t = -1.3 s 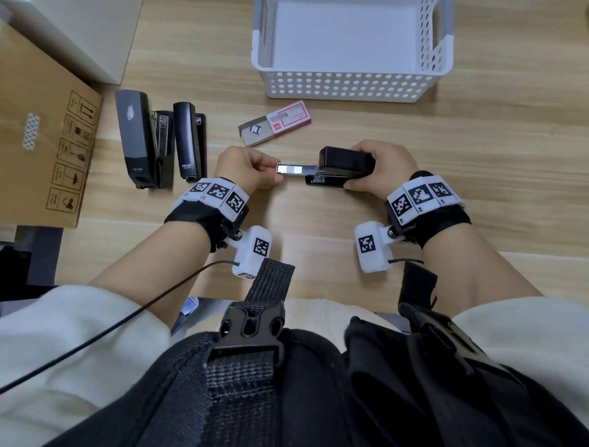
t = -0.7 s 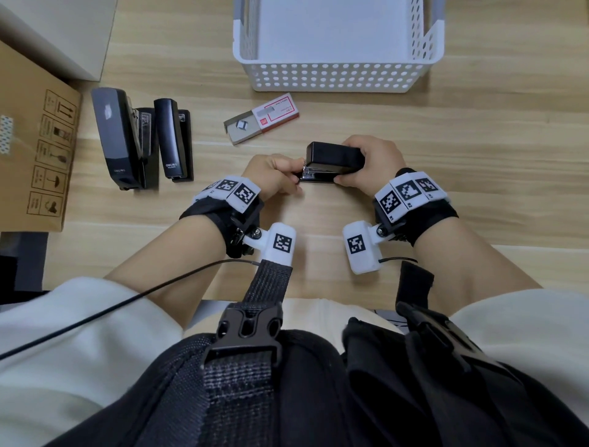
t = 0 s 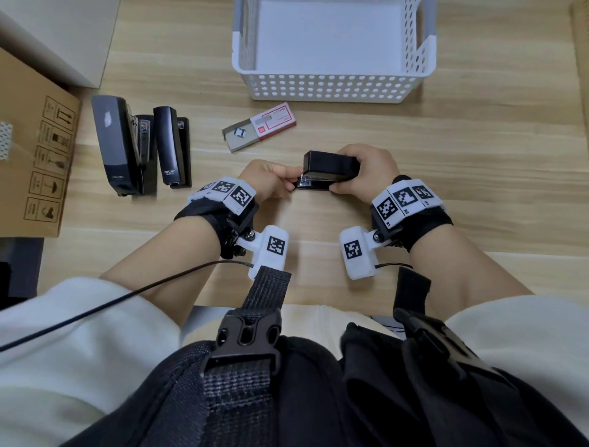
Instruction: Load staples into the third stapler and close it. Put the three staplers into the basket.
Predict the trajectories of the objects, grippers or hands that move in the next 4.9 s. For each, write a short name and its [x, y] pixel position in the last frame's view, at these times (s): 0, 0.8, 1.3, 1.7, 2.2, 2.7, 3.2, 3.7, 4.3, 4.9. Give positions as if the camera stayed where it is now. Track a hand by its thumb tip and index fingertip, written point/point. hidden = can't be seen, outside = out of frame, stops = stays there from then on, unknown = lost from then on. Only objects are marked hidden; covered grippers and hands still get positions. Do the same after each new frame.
large black stapler: [329, 170] [400, 2] [392, 27] [392, 15] stops
small black stapler: [171, 147] [171, 147] [171, 147] [171, 147] [183, 147] [218, 128] [359, 9] [357, 51] [347, 41] [355, 37]
left hand: [282, 198]/[299, 172] [299, 66]/[304, 68] [298, 69]/[305, 73] [257, 69]/[269, 33] [188, 161]/[152, 124] [190, 135]/[184, 90] [241, 56]/[244, 40] [244, 61]/[247, 42] [243, 59]/[245, 35] [101, 123]/[82, 113]
right hand: [330, 185]/[329, 164] [378, 0]/[387, 10] [377, 24]/[393, 39] [336, 22]/outside [187, 162]/[192, 143] [207, 128]/[204, 100] [337, 4]/outside [338, 38]/[362, 19] [322, 31]/outside [155, 147]/[162, 127]

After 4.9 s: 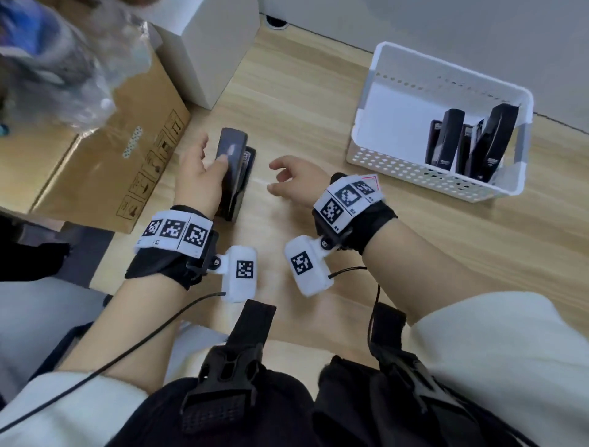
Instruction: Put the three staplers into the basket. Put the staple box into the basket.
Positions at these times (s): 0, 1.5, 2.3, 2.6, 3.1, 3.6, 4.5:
gray stapler with white logo: [233, 172] [452, 95] [415, 122] [420, 123] [437, 119] stops
red and white staple box: [370, 182] [370, 182] [370, 182] [370, 182] [370, 182] [352, 190] [364, 144]
left hand: [228, 152]/[208, 134] [367, 117]/[357, 95] [357, 127]/[355, 113] [358, 125]/[358, 112] [320, 157]/[321, 142] [318, 189]/[314, 180] [356, 137]/[363, 123]
right hand: [265, 185]/[270, 165] [449, 93]/[453, 99] [411, 116]/[429, 127] [411, 119]/[414, 141] [416, 144]/[414, 119] [378, 199]/[362, 170] [364, 162]/[370, 138]

